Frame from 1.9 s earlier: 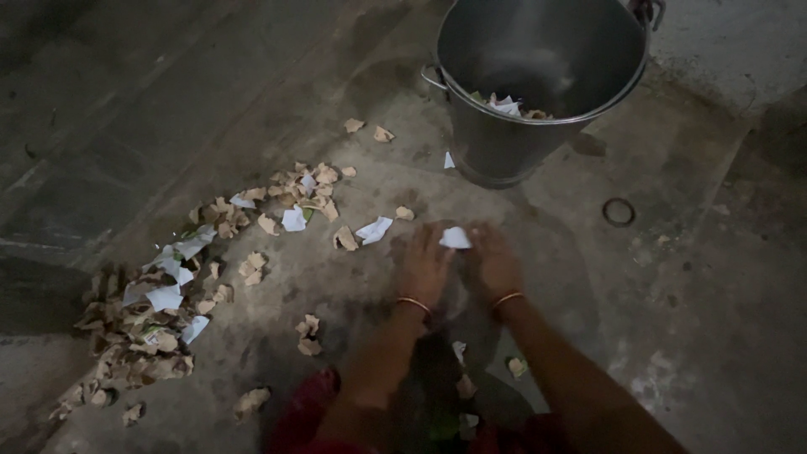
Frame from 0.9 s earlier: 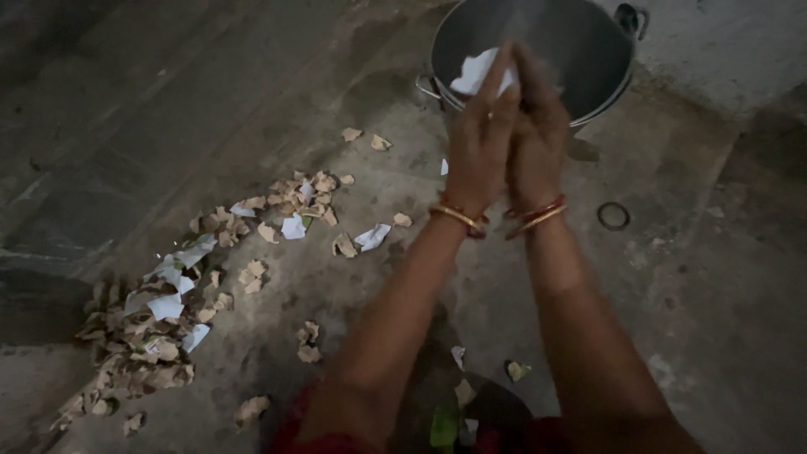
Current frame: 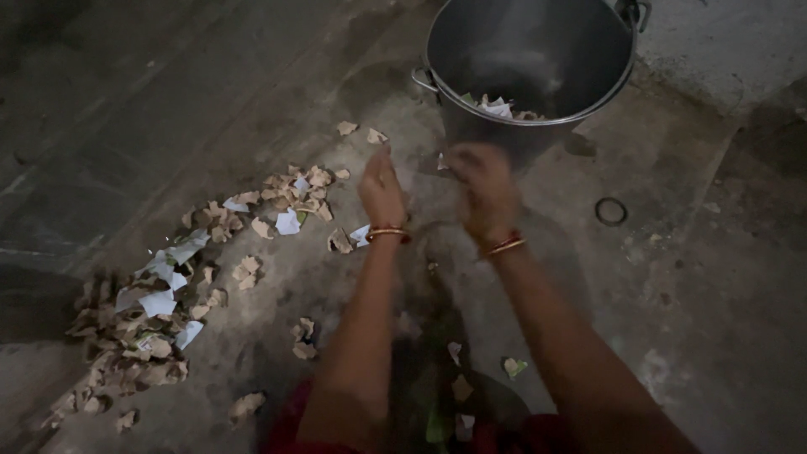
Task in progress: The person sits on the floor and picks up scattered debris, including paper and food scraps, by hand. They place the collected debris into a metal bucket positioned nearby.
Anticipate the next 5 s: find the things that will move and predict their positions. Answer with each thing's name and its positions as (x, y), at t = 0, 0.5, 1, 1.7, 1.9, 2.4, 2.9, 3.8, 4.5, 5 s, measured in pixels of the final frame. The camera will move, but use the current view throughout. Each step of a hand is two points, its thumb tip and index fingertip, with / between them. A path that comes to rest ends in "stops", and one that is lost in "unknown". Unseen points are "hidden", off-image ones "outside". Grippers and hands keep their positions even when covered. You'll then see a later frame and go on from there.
left hand: (385, 156)/(387, 151) (449, 241)/(437, 230) (394, 160)/(396, 133) (536, 113)/(515, 70) (517, 119)/(498, 71) (390, 232)/(375, 214) (351, 243)/(350, 224) (413, 257)/(411, 235) (433, 139)/(429, 116) (494, 111)/(515, 65)
right hand: (471, 186)/(451, 161) (438, 250)/(441, 226) (418, 171)/(405, 152) (508, 118)/(520, 74) (511, 116)/(514, 77) (416, 296)/(420, 253) (416, 279)/(424, 242) (452, 254)/(464, 222) (448, 154)/(445, 119) (521, 98)/(517, 68)

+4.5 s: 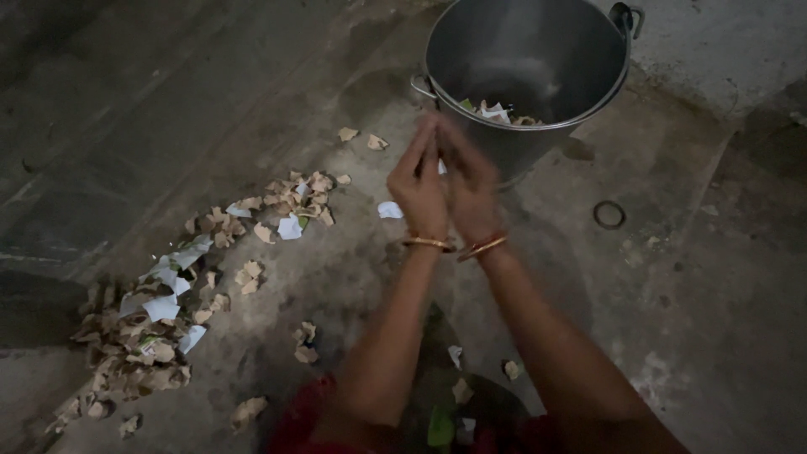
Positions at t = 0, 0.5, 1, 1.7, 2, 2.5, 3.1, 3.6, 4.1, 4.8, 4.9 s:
long white paper scrap: (391, 211) (391, 211) (391, 211) (431, 212) (442, 218) (429, 110) (502, 85) hidden hidden hidden hidden
tapered white paper scrap: (301, 189) (301, 189) (301, 189) (301, 189) (301, 189) (301, 189) (301, 189) (301, 189) (336, 216) (357, 217) (360, 218)
left hand: (431, 144)/(428, 122) (491, 116)/(511, 71) (420, 158)/(394, 129) (421, 220)/(415, 204) (436, 226)/(435, 226) (422, 149)/(419, 113) (509, 117)/(496, 82) (377, 185)/(351, 152) (378, 228)/(368, 202) (381, 203)/(367, 189) (405, 226)/(383, 206)
right hand: (447, 158)/(443, 124) (517, 103)/(513, 74) (468, 180)/(458, 151) (472, 244)/(486, 219) (433, 250)/(434, 225) (435, 168)/(433, 127) (485, 129)/(493, 90) (477, 135)/(494, 85) (479, 133)/(472, 97) (474, 240)/(476, 213) (463, 239)/(468, 213)

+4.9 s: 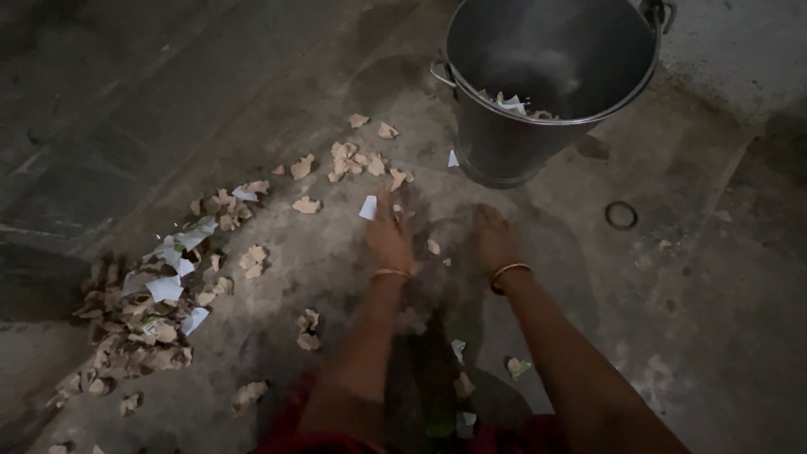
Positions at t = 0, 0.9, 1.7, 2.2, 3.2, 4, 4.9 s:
left hand: (415, 218)/(393, 197) (433, 223)/(437, 212) (526, 128)/(513, 81) (434, 126)/(446, 111) (447, 235)/(434, 210) (459, 185)/(436, 151) (428, 155)/(409, 127)
right hand: (472, 235)/(478, 208) (477, 232)/(485, 210) (531, 116)/(521, 79) (497, 172)/(486, 143) (488, 238)/(500, 214) (448, 181)/(432, 156) (433, 208)/(436, 177)

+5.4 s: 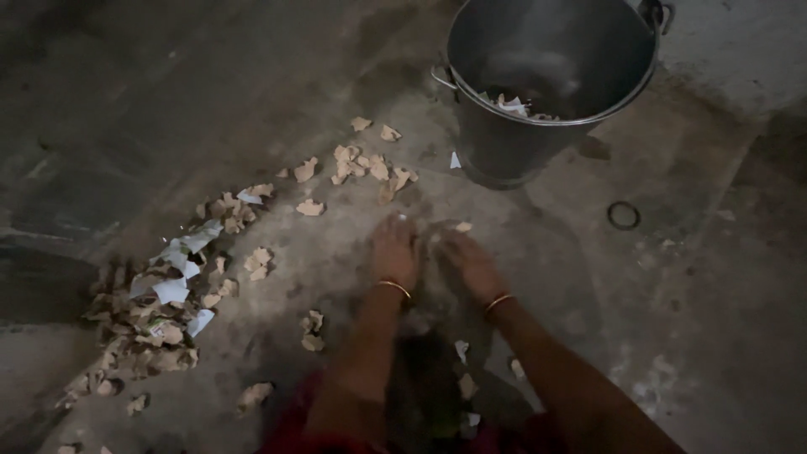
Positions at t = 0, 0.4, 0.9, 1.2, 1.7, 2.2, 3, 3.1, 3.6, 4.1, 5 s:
white paper scrap with green leaf: (469, 265) (491, 245) (458, 228) (416, 195) (416, 195) (416, 195) (416, 195) (416, 195) (416, 195) (416, 195) (402, 168)
tapered white paper scrap: (403, 218) (441, 238) (439, 243) (440, 241) (440, 239) (441, 235) hidden hidden hidden hidden hidden
left hand: (420, 243)/(407, 220) (443, 251)/(435, 225) (428, 243)/(431, 222) (442, 248)/(436, 224) (443, 248)/(437, 225) (429, 219)/(440, 207) (528, 92)/(549, 34) (534, 95)/(541, 41) (419, 155)/(406, 130) (401, 221)/(401, 191) (419, 193)/(417, 183)
right hand: (452, 258)/(448, 240) (484, 256)/(499, 225) (468, 206)/(472, 194) (507, 225)/(501, 222) (486, 233)/(483, 202) (446, 222)/(434, 211) (565, 97)/(563, 39) (556, 97)/(554, 42) (524, 147)/(503, 124) (472, 223)/(470, 197) (429, 199)/(420, 182)

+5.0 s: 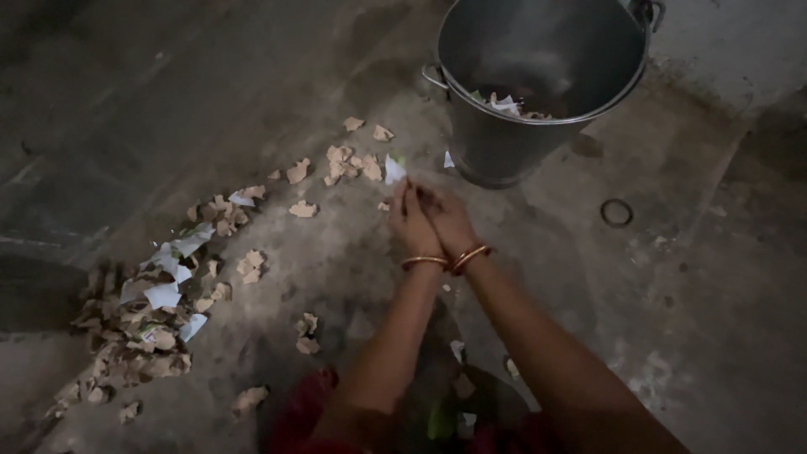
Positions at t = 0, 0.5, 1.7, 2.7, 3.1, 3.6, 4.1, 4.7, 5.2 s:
white paper scrap with green leaf: (395, 169) (465, 41) (325, 196) (325, 196) (325, 196) (325, 196) (325, 196) (332, 187) hidden
bunch of white paper and brown scraps: (173, 267) (173, 267) (173, 267) (173, 267) (173, 267) (173, 267) (173, 267) (280, 201) (456, 200)
left hand: (413, 194)/(410, 183) (492, 109)/(481, 68) (402, 215)/(387, 191) (477, 120)/(473, 69) (537, 95)/(558, 28) (533, 88)/(549, 31) (289, 166)/(275, 152) (324, 221)/(297, 210) (432, 223)/(427, 207)
right hand: (422, 199)/(413, 183) (489, 109)/(494, 68) (464, 227)/(475, 200) (480, 122)/(487, 79) (552, 85)/(557, 40) (520, 142)/(535, 108) (472, 222)/(470, 208) (476, 245)/(469, 217) (471, 255)/(461, 231)

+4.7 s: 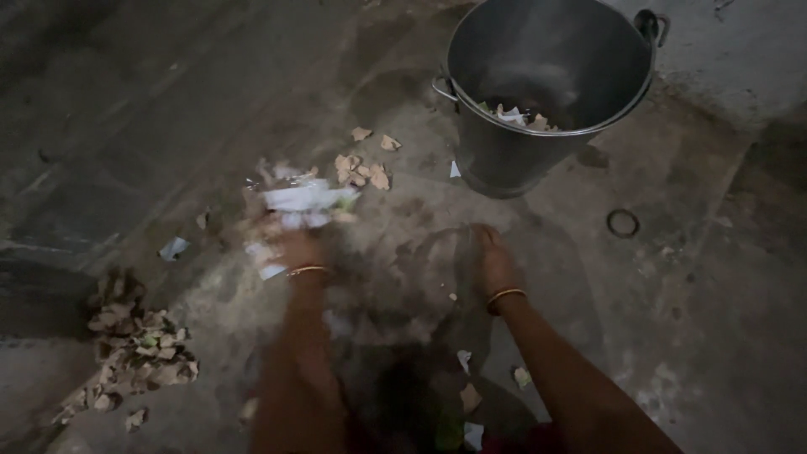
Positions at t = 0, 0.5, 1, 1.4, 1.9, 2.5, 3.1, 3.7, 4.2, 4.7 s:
bunch of white paper and brown scraps: (290, 212) (468, 211) (416, 214) stops
left hand: (331, 231)/(304, 220) (439, 233)/(433, 218) (432, 257)/(418, 227) (440, 271)/(443, 237) (464, 257)/(462, 240) (482, 164)/(468, 127) (552, 122)/(529, 87) (446, 238)/(441, 227) (456, 270)/(458, 253) (442, 224)/(457, 216)
right hand: (482, 255)/(475, 227) (477, 265)/(467, 242) (459, 257)/(458, 231) (468, 253)/(479, 225) (482, 268)/(488, 238) (486, 163)/(483, 132) (546, 120)/(583, 79) (452, 293)/(445, 266) (487, 266)/(491, 244) (462, 230)/(451, 211)

